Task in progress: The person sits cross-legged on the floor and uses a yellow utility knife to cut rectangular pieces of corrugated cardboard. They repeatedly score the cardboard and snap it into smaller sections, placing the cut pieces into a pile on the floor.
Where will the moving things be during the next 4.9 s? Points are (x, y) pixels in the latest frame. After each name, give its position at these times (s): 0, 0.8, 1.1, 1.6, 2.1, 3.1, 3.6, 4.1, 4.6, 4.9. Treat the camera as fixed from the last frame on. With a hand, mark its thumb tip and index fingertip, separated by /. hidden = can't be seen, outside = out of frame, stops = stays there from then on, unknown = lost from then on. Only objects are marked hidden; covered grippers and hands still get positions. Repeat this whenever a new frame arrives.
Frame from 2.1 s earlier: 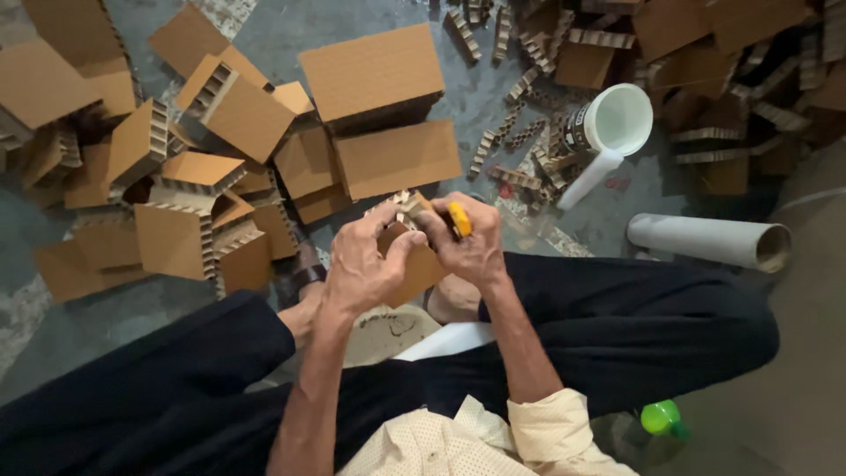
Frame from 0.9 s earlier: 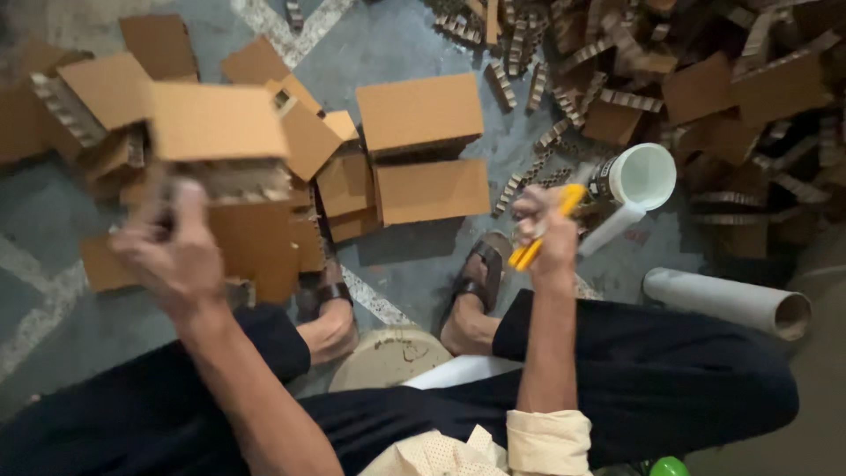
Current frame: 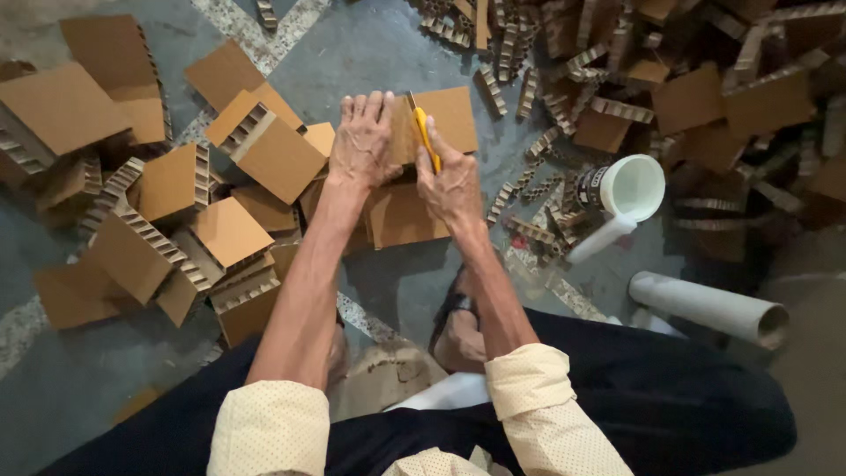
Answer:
yellow utility knife: (424, 134) (429, 156) (436, 206) (443, 157) (435, 144) (435, 140) (433, 138) (439, 172) (442, 194) (453, 218)
left hand: (395, 170)/(385, 92) (398, 169)/(389, 92) (397, 177)/(395, 97) (416, 185)/(416, 113) (413, 175)/(414, 114) (409, 173)/(413, 109) (414, 171)/(406, 106) stops
right hand: (424, 148)/(431, 114) (433, 173)/(432, 140) (433, 222)/(437, 188) (439, 173)/(453, 137) (434, 162)/(442, 126) (436, 157)/(440, 119) (434, 157)/(436, 123) (440, 189)/(444, 154) (443, 211)/(447, 174) (450, 227)/(458, 191)

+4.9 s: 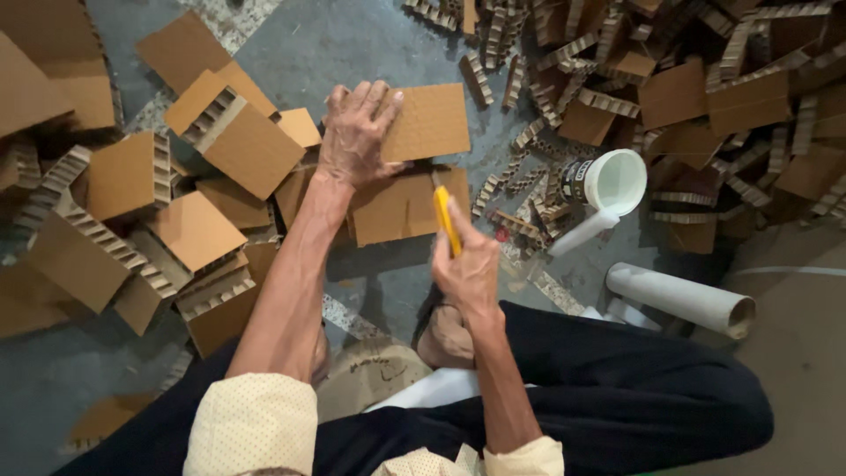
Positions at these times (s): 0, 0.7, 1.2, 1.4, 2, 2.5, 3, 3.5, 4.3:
yellow utility knife: (447, 216) (433, 124) (430, 123) (429, 118) (429, 193) (511, 234) (501, 217) (515, 204) (597, 213)
honeycomb cardboard piece: (400, 124) (404, 125) (402, 124) (403, 126) (404, 126) (426, 121) (451, 201) (442, 218) (18, 110)
left hand: (405, 167)/(397, 92) (404, 169)/(401, 95) (401, 170)/(400, 93) (400, 171)/(400, 93) (399, 172)/(397, 96) (425, 175)/(414, 79) (464, 186)/(445, 167) (475, 185)/(457, 173) outside
right hand: (444, 224)/(452, 186) (435, 139)/(442, 101) (433, 140)/(436, 100) (436, 143)/(436, 103) (423, 206)/(434, 171) (498, 200)/(511, 187) (499, 181)/(485, 186) (475, 193)/(483, 179) (637, 196)/(610, 182)

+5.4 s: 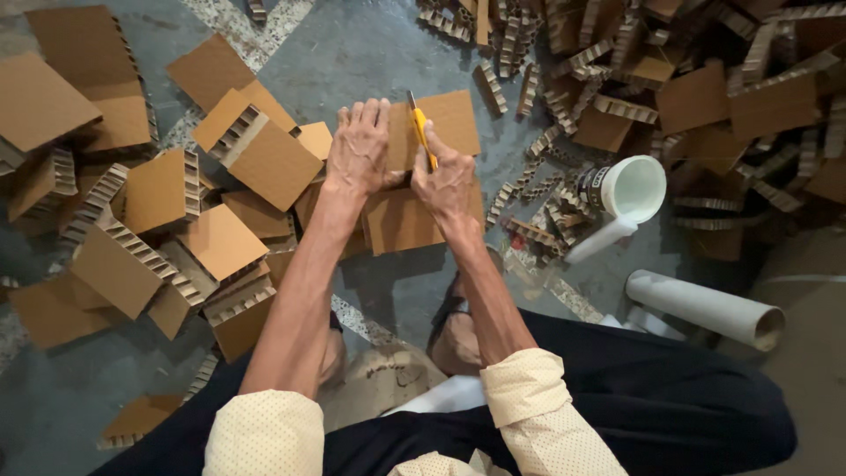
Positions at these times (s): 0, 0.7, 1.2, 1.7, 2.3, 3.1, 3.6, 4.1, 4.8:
yellow utility knife: (423, 132) (432, 175) (451, 188) (433, 152) (434, 147) (428, 136) (433, 156) (438, 192) (444, 162)
left hand: (397, 174)/(384, 104) (399, 180)/(381, 99) (395, 179)/(411, 122) (394, 180)/(411, 124) (395, 181)/(411, 125) (391, 179)/(409, 122) (396, 183)/(403, 116) stops
right hand: (424, 149)/(429, 118) (434, 189)/(432, 169) (448, 204)/(461, 170) (431, 168)/(437, 133) (433, 163)/(439, 131) (430, 156)/(431, 121) (433, 174)/(436, 140) (438, 207)/(441, 177) (445, 184)/(456, 150)

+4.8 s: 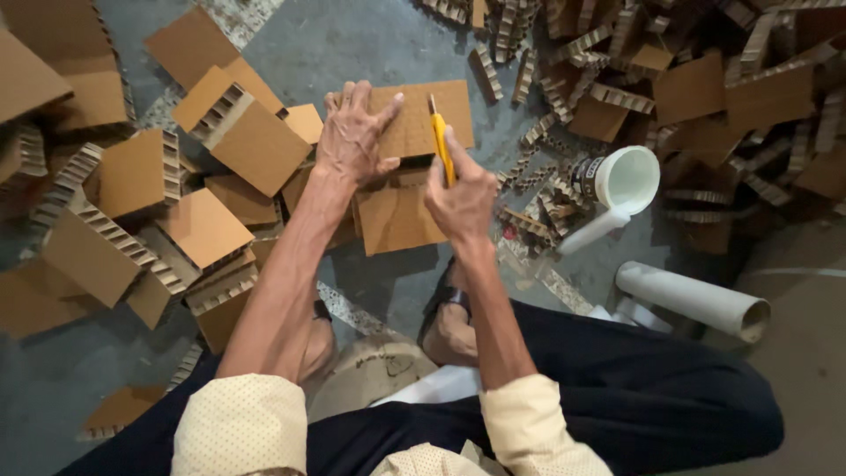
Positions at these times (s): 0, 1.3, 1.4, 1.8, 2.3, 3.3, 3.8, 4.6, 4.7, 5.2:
yellow utility knife: (442, 143) (435, 184) (439, 205) (525, 151) (464, 149) (480, 110) (416, 115) (412, 110) (409, 109) (417, 159)
honeycomb cardboard piece: (403, 122) (416, 119) (414, 119) (471, 153) (462, 204) (143, 198) stops
honeycomb cardboard piece: hidden hidden hidden (415, 97) (415, 97) (415, 97) (408, 111) stops
left hand: (392, 166)/(399, 97) (395, 160)/(401, 89) (391, 159)/(394, 84) (435, 179)/(405, 85) (437, 118)/(417, 121) (99, 140)/outside (384, 153)/(372, 81) (383, 156)/(372, 85) stops
right hand: (442, 165)/(453, 130) (431, 197)/(440, 170) (438, 217)/(446, 191) (506, 131)/(493, 134) (453, 151)/(463, 139) (464, 115)/(485, 91) (419, 132)/(423, 99) (419, 130)/(412, 96) (414, 124)/(408, 94) (421, 186)/(422, 155)

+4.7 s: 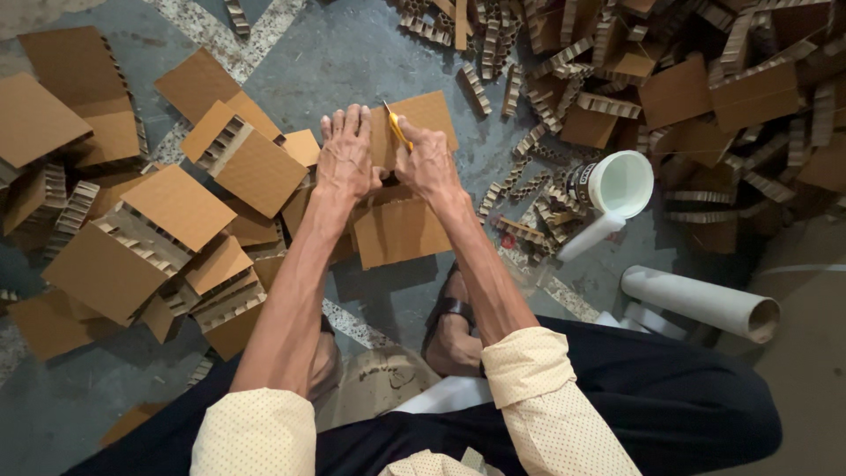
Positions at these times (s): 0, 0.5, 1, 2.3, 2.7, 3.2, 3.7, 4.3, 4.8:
yellow utility knife: (398, 128) (408, 176) (418, 145) (413, 136) (411, 136) (412, 134) (411, 128) (422, 166) (426, 178)
left hand: (377, 174)/(362, 108) (383, 176)/(358, 105) (381, 175)/(391, 115) (381, 176)/(389, 117) (381, 176)/(388, 116) (382, 176)/(388, 116) (386, 175)/(374, 109) stops
right hand: (403, 142)/(396, 114) (414, 202)/(413, 171) (420, 161)/(422, 125) (417, 153)/(416, 118) (417, 155)/(416, 119) (418, 155)/(415, 119) (418, 147)/(413, 113) (426, 184)/(422, 149) (431, 196)/(427, 162)

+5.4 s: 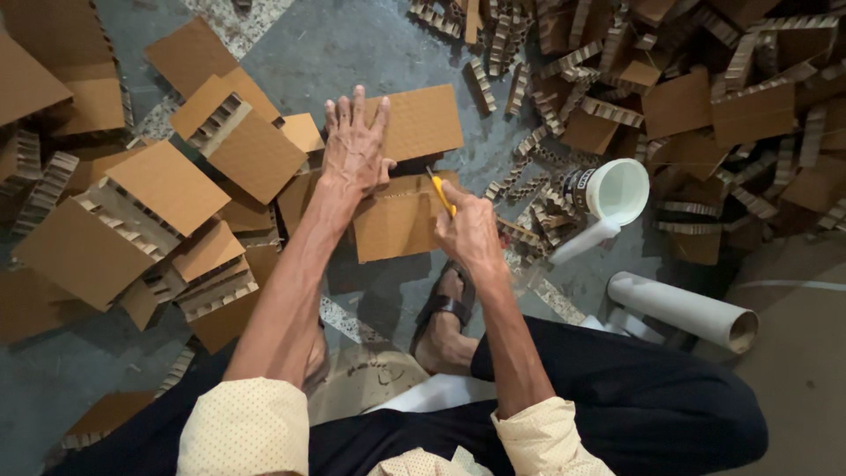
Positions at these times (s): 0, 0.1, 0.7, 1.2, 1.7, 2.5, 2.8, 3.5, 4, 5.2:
yellow utility knife: (442, 193) (448, 164) (424, 127) (421, 119) (431, 168) (430, 187) (428, 178) (425, 162) (411, 129) (474, 239)
honeycomb cardboard piece: (397, 126) (397, 126) (399, 126) (397, 127) (399, 129) (395, 131) (397, 130) (399, 129) (399, 129) (463, 180)
left hand: (391, 169)/(382, 99) (390, 170)/(382, 100) (390, 170)/(384, 103) (390, 169)/(385, 102) (392, 169)/(382, 100) (388, 171)/(382, 101) (389, 169)/(384, 100) (392, 171)/(371, 97) (391, 167)/(373, 95) (442, 234)/(421, 135)
right hand: (446, 205)/(445, 174) (452, 185)/(454, 152) (426, 142)/(428, 109) (428, 139)/(425, 107) (435, 184)/(435, 153) (430, 204)/(435, 171) (432, 201)/(434, 170) (423, 178)/(435, 143) (416, 148)/(416, 116) (515, 179)/(512, 161)

